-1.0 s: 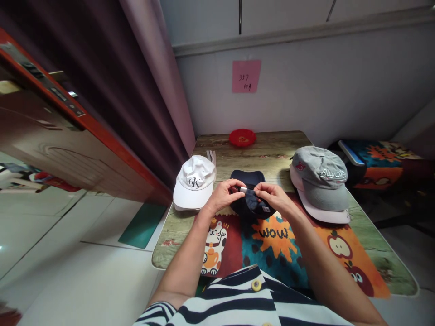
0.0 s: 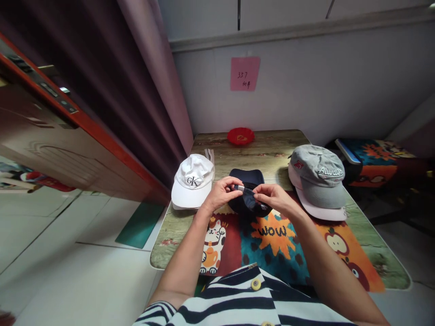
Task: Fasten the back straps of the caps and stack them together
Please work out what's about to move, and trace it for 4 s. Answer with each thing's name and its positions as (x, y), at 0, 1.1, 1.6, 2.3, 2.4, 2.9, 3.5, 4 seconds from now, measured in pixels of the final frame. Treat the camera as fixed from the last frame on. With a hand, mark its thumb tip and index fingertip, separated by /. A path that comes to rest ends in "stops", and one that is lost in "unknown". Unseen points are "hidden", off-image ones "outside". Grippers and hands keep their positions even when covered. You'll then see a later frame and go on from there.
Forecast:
left hand: (242, 193)/(243, 188) (241, 195)/(240, 188) (240, 188)/(241, 191) (240, 190)/(239, 192) (240, 189)/(239, 191) (241, 188)/(239, 190) (246, 192)/(245, 194) (240, 183)/(237, 187)
right hand: (253, 196)/(253, 197) (250, 195)/(249, 195) (251, 192)/(251, 194) (255, 182)/(249, 190) (256, 181)/(249, 191) (251, 190)/(254, 193) (252, 190)/(254, 196) (265, 204)/(262, 194)

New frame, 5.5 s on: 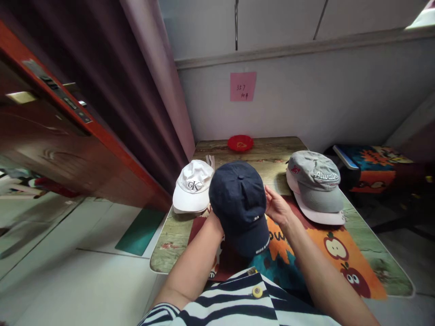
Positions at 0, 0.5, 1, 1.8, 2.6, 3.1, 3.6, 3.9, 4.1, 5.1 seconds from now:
navy blue baseball cap: (239, 205) (225, 194) (245, 187) (314, 170) (318, 175) stops
white CK baseball cap: (192, 186) (192, 186) (192, 186) (192, 186) (192, 186) (196, 186) (196, 185) (208, 169) (248, 192) (256, 215)
right hand: (263, 187)/(258, 189) (253, 219)/(256, 214) (271, 200)/(271, 196) (329, 194)/(332, 195) (337, 205)/(336, 212) (268, 187)/(267, 199) (263, 189)/(262, 197) (263, 189)/(257, 192) (278, 188)/(255, 187) (270, 195)/(259, 193)

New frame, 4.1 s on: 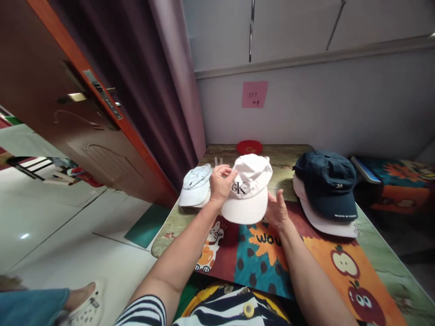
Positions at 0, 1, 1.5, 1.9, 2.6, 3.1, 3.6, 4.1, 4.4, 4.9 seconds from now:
white CK baseball cap: (247, 187) (254, 212) (255, 203) (257, 188) (249, 201) stops
left hand: (235, 171)/(233, 175) (229, 186)/(245, 185) (230, 173)/(234, 173) (238, 172)/(236, 173) (230, 188)/(231, 186) (242, 199)/(244, 194) (249, 199)/(245, 194) (247, 198)/(247, 193) (247, 195)/(250, 191) (248, 199)/(241, 196)
right hand: (280, 188)/(257, 186) (272, 197)/(261, 194) (276, 194)/(272, 188) (275, 191)/(275, 185) (262, 212)/(263, 195) (251, 205)/(261, 208) (256, 191)/(257, 199) (259, 192)/(260, 197) (260, 192)/(261, 196) (257, 194)/(256, 194)

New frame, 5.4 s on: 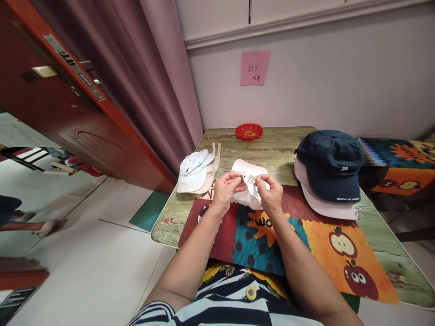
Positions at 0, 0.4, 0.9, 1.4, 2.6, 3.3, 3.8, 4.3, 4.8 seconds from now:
left hand: (244, 178)/(240, 177) (249, 177)/(246, 176) (249, 178)/(242, 179) (250, 178)/(243, 179) (247, 180)/(243, 179) (249, 180)/(244, 180) (253, 183)/(249, 182) (252, 183)/(251, 178) (244, 179)/(241, 181)

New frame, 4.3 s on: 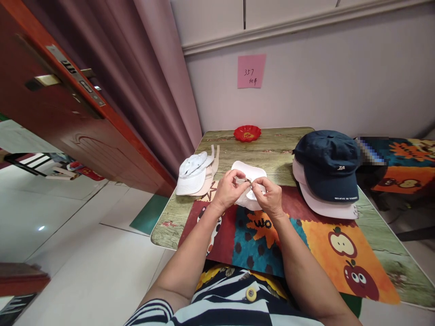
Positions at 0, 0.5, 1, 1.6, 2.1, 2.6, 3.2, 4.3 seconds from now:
left hand: (250, 184)/(248, 179) (242, 181)/(239, 182) (247, 191)/(245, 185) (246, 189)/(245, 178) (242, 188)/(248, 186) (240, 187)/(244, 181) (241, 188)/(241, 185) (241, 187)/(245, 185)

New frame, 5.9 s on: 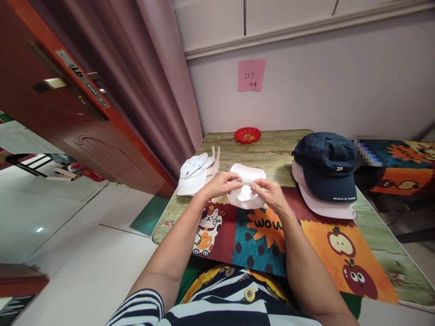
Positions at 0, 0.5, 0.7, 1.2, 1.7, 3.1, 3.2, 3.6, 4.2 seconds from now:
white CK baseball cap: (247, 186) (245, 191) (245, 191) (244, 190) (241, 190) (241, 172) (240, 177) (237, 187) (249, 182)
left hand: (243, 185)/(243, 186) (241, 189)/(240, 193) (241, 190)/(239, 191) (241, 189)/(239, 190) (231, 187)/(229, 188) (211, 148)/(223, 155) (210, 153)/(231, 163) (216, 157)/(238, 159) (217, 160)/(241, 160)
right hand: (251, 187)/(251, 190) (257, 184)/(261, 197) (257, 185)/(261, 197) (261, 182)/(262, 196) (255, 191)/(261, 199) (261, 146)/(255, 152) (258, 146)/(250, 153) (278, 154)/(251, 159) (294, 161)/(263, 154)

